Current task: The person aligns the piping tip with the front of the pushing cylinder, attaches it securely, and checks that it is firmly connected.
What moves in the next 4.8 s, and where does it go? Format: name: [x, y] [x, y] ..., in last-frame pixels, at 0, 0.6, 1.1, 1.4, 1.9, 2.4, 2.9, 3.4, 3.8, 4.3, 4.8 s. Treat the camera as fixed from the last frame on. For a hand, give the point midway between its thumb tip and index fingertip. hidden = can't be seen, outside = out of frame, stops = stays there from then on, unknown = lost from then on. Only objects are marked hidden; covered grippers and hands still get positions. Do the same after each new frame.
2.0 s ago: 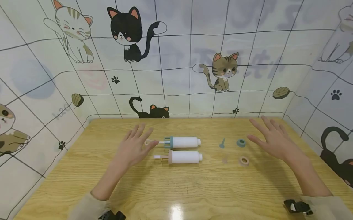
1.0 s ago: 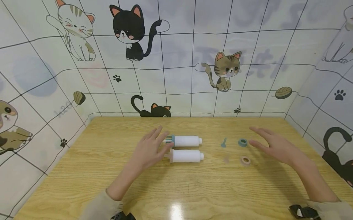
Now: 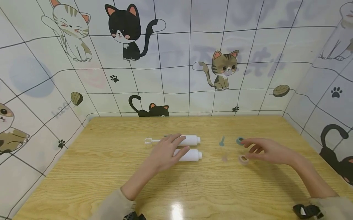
pink coupler ring: [243, 159] [243, 159] [243, 159] [243, 159] [243, 159] [243, 156] [240, 149] [240, 148] [239, 147] [237, 144] [233, 144]
pink piping tip: [224, 158] [224, 158] [224, 158] [224, 158] [224, 158] [224, 158] [224, 157] [224, 156] [224, 154] [224, 150] [221, 148]
left hand: [189, 143] [200, 146] [212, 150] [218, 152] [224, 157] [228, 156] [230, 154] [230, 157] [232, 155] [228, 151] [223, 152]
right hand: [245, 151] [245, 156] [244, 160] [244, 161] [245, 160] [245, 156] [243, 149] [242, 148] [242, 147] [241, 145] [238, 144]

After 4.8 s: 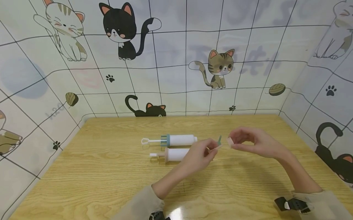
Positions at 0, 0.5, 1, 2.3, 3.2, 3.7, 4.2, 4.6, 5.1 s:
pink coupler ring: [230, 142] [226, 144] [223, 145] [221, 146] [220, 145] [219, 146] [218, 146] [217, 146] [215, 147]
pink piping tip: [218, 147] [215, 147] [217, 147] [218, 148] [224, 145] [225, 147] stops
right hand: [234, 143] [230, 145] [228, 147] [226, 148] [225, 147] [223, 148] [222, 148] [221, 149] [220, 150]

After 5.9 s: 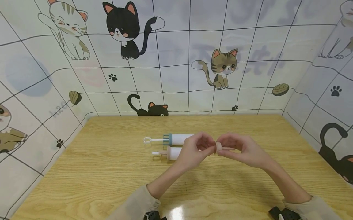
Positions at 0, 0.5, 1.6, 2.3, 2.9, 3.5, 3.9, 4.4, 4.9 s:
white piping cylinder with pink collar: [175, 153] [175, 153] [175, 153] [175, 153] [175, 153] [182, 153] [181, 156] [181, 155] [182, 150]
left hand: [217, 147] [217, 145] [214, 142] [201, 149] [190, 151] [186, 155] [186, 158] [186, 157] [188, 151]

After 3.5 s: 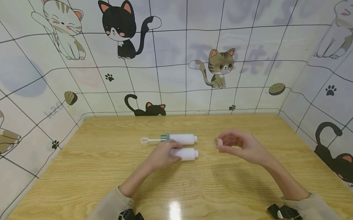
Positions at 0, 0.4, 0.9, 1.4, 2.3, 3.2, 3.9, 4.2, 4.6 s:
pink coupler ring: [218, 143] [218, 143] [218, 144] [219, 143] [216, 146] [212, 150] stops
left hand: [184, 155] [184, 158] [184, 157] [186, 151] [189, 152] [193, 154] stops
right hand: [222, 145] [222, 146] [222, 145] [223, 145] [219, 149] [216, 153] stops

